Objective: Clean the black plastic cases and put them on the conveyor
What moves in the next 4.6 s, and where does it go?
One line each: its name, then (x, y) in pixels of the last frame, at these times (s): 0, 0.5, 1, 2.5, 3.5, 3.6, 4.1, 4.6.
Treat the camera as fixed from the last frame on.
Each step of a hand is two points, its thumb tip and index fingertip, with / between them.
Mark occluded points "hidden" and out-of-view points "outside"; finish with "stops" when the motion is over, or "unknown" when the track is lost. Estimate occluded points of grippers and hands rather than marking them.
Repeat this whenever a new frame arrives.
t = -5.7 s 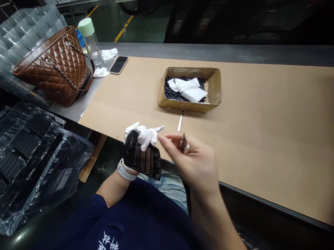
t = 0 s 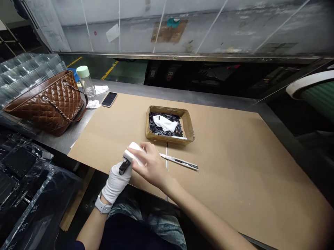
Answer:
black ribbed plastic case: hidden (126, 169) (124, 162) (135, 158) (82, 191) (81, 193) (86, 192) (87, 190)
white sponge block: (135, 153) (146, 148) (144, 175) (179, 134) stops
orange air blow gun: hidden hidden hidden hidden outside (135, 247) (136, 234) (133, 224)
right hand: (130, 168)/(124, 157) (143, 150)/(140, 141) (141, 180)/(141, 168) unknown

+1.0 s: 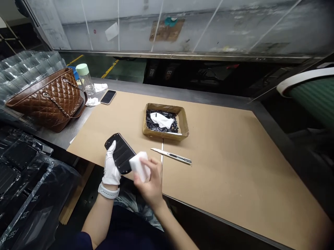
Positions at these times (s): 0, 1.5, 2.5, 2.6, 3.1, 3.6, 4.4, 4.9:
black ribbed plastic case: (121, 153) (131, 150) (81, 181) (81, 183) (85, 183) (86, 180) (84, 202) (79, 187)
white sponge block: (140, 166) (176, 128) stops
orange air blow gun: hidden hidden (152, 230) (132, 225) (133, 215) (130, 207) (131, 201) (131, 215)
left hand: (117, 142)/(126, 145) (118, 146)/(126, 141) (70, 179)/(75, 174) (70, 180)/(74, 175) (77, 176)/(81, 172) (88, 183)/(85, 180) (81, 183)/(82, 182) (73, 177)/(78, 174)

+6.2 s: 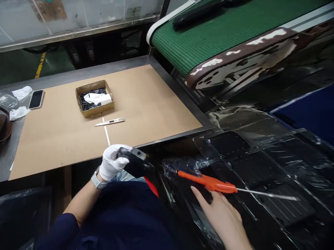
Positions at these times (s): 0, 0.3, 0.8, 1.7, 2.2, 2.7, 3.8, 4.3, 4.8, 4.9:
black ribbed plastic case: (136, 162) (135, 166) (111, 170) (114, 167) (99, 179) (114, 175) outside hidden hidden hidden
black ribbed plastic case: (197, 14) (197, 14) (197, 14) (197, 14) (197, 14) (197, 14) (197, 14) (197, 14) (157, 43) (129, 68)
left hand: (125, 159)/(129, 151) (127, 156)/(128, 155) (118, 151)/(126, 156) (109, 171)/(109, 167) (95, 160)/(104, 161) (109, 159)/(112, 162) (135, 166)/(135, 164) (135, 164)/(137, 163) (132, 158)/(136, 159) (116, 145)/(126, 142)
right hand: (192, 184)/(198, 186) (153, 176)/(149, 163) (141, 163)/(134, 154) (117, 170)/(114, 163) (114, 167)/(106, 160) (124, 164)/(117, 157) outside (213, 12)/(210, 12) (151, 41)/(158, 38) (127, 90)/(131, 86)

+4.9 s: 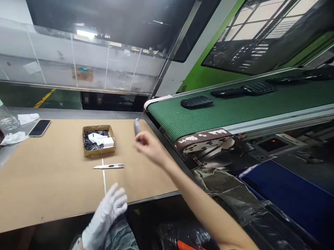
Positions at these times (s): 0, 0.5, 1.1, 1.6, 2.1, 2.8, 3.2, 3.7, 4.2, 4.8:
black ribbed plastic case: (137, 129) (85, 201) (82, 200) (58, 198) (47, 200) (64, 209) (64, 211) (68, 209) (68, 207) (69, 204)
silver utility knife: (110, 167) (110, 167) (110, 167) (110, 167) (103, 169) (69, 207) (71, 207) (72, 206) (61, 207) (60, 203)
left hand: (113, 196)/(122, 192) (94, 212)/(79, 197) (82, 198)/(87, 185) (49, 191)/(63, 178) (21, 199)/(49, 179) (48, 216)/(71, 188) (52, 215)/(76, 191) (57, 210)/(72, 194) (61, 212)/(73, 196) (62, 209)/(77, 192)
right hand: (133, 144)/(136, 142) (92, 239)/(96, 181) (89, 223)/(98, 182) (94, 196)/(85, 192) (99, 170)/(102, 168) (70, 205)/(62, 192) (72, 205)/(64, 193) (72, 207)/(67, 193) (66, 207)/(60, 188) (68, 202)/(62, 187)

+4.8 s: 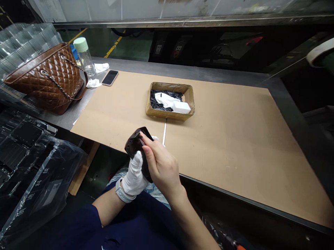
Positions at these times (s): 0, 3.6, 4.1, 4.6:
black ribbed plastic case: (139, 149) hidden hidden (133, 135)
silver utility knife: (144, 144) (191, 146) stops
white wiping cloth: (165, 100) (149, 123) (140, 126) (137, 122)
right hand: (146, 147)/(139, 132) (127, 134)/(136, 118) (130, 132)/(135, 117) (136, 122)/(131, 120)

